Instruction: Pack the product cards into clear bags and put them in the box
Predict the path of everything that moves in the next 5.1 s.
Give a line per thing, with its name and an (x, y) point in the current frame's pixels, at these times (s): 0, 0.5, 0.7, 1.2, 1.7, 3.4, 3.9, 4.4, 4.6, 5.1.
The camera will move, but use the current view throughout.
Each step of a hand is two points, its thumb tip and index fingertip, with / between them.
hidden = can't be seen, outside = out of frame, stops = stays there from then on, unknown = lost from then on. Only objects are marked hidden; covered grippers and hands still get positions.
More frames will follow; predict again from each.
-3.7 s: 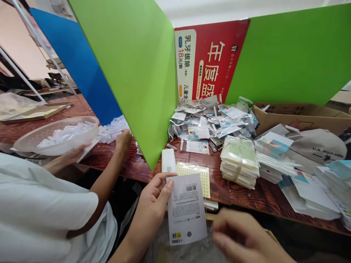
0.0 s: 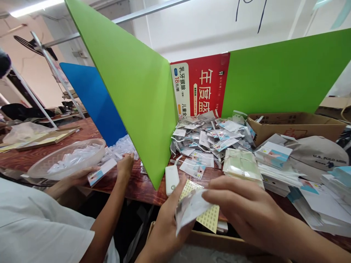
product card in clear bag: (192, 208) (205, 218) (204, 215) (207, 223) (203, 240) hidden hidden (204, 226) (206, 230) (209, 246)
left hand: (196, 211)/(186, 178) (190, 216)/(199, 193) (186, 216)/(195, 194) (189, 219)/(197, 197) (198, 238)/(198, 202) (127, 154)/(130, 153) (123, 162)/(129, 158) (190, 206)/(193, 207) (193, 209)/(195, 208) (189, 211)/(190, 213)
right hand: (217, 199)/(200, 203) (221, 238)/(204, 225) (221, 235)/(201, 224) (216, 232)/(197, 223) (210, 232)/(193, 227) unknown

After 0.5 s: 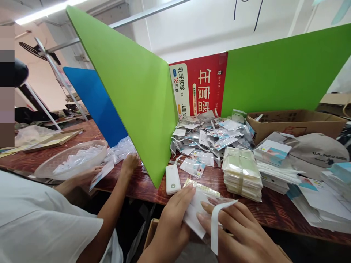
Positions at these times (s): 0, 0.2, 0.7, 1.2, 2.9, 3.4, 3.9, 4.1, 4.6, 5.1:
product card in clear bag: (202, 213) (201, 211) (204, 219) (199, 233) hidden hidden (201, 221) (203, 225) (205, 240) (206, 229)
left hand: (188, 212)/(196, 190) (184, 213)/(193, 191) (186, 215)/(194, 194) (193, 231)/(195, 199) (127, 154)/(131, 153) (123, 161)/(129, 158) (186, 202)/(191, 204) (189, 205)/(192, 204) (185, 207)/(187, 209) (189, 199)/(184, 188)
right hand: (215, 231)/(199, 220) (215, 229)/(196, 218) (211, 227)/(193, 218) (204, 225)/(188, 221) unknown

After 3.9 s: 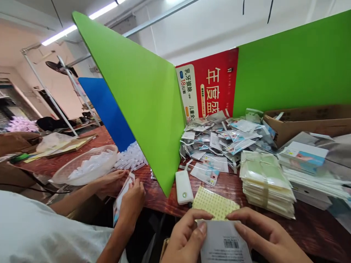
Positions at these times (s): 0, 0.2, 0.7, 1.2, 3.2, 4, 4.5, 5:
product card in clear bag: (225, 247) (228, 252) outside (235, 260) hidden hidden hidden hidden
product card in clear bag: (205, 174) (205, 174) (205, 174) (205, 174) (200, 173) (221, 228) (231, 239) outside
left hand: (206, 222)/(209, 221) (210, 227)/(211, 223) (205, 229)/(206, 231) (208, 218)/(200, 202) (181, 213)/(190, 206) (213, 234)/(212, 194) (200, 245)/(214, 206) outside/(241, 232)

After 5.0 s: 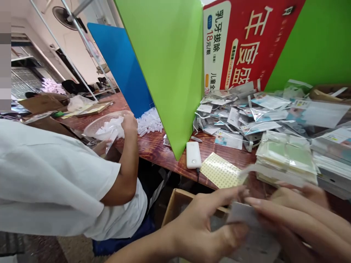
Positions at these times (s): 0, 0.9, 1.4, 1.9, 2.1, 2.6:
product card in clear bag: (250, 234) (237, 236) (232, 230) (228, 210) (232, 222) (249, 247)
left hand: (250, 236)/(256, 196) (230, 210)/(228, 183) (230, 205)/(226, 181) (217, 182)/(209, 177) (222, 190)/(217, 183) (218, 197)/(221, 198)
right hand: (268, 214)/(246, 205) (235, 181)/(234, 192) (239, 166)/(239, 173) unknown

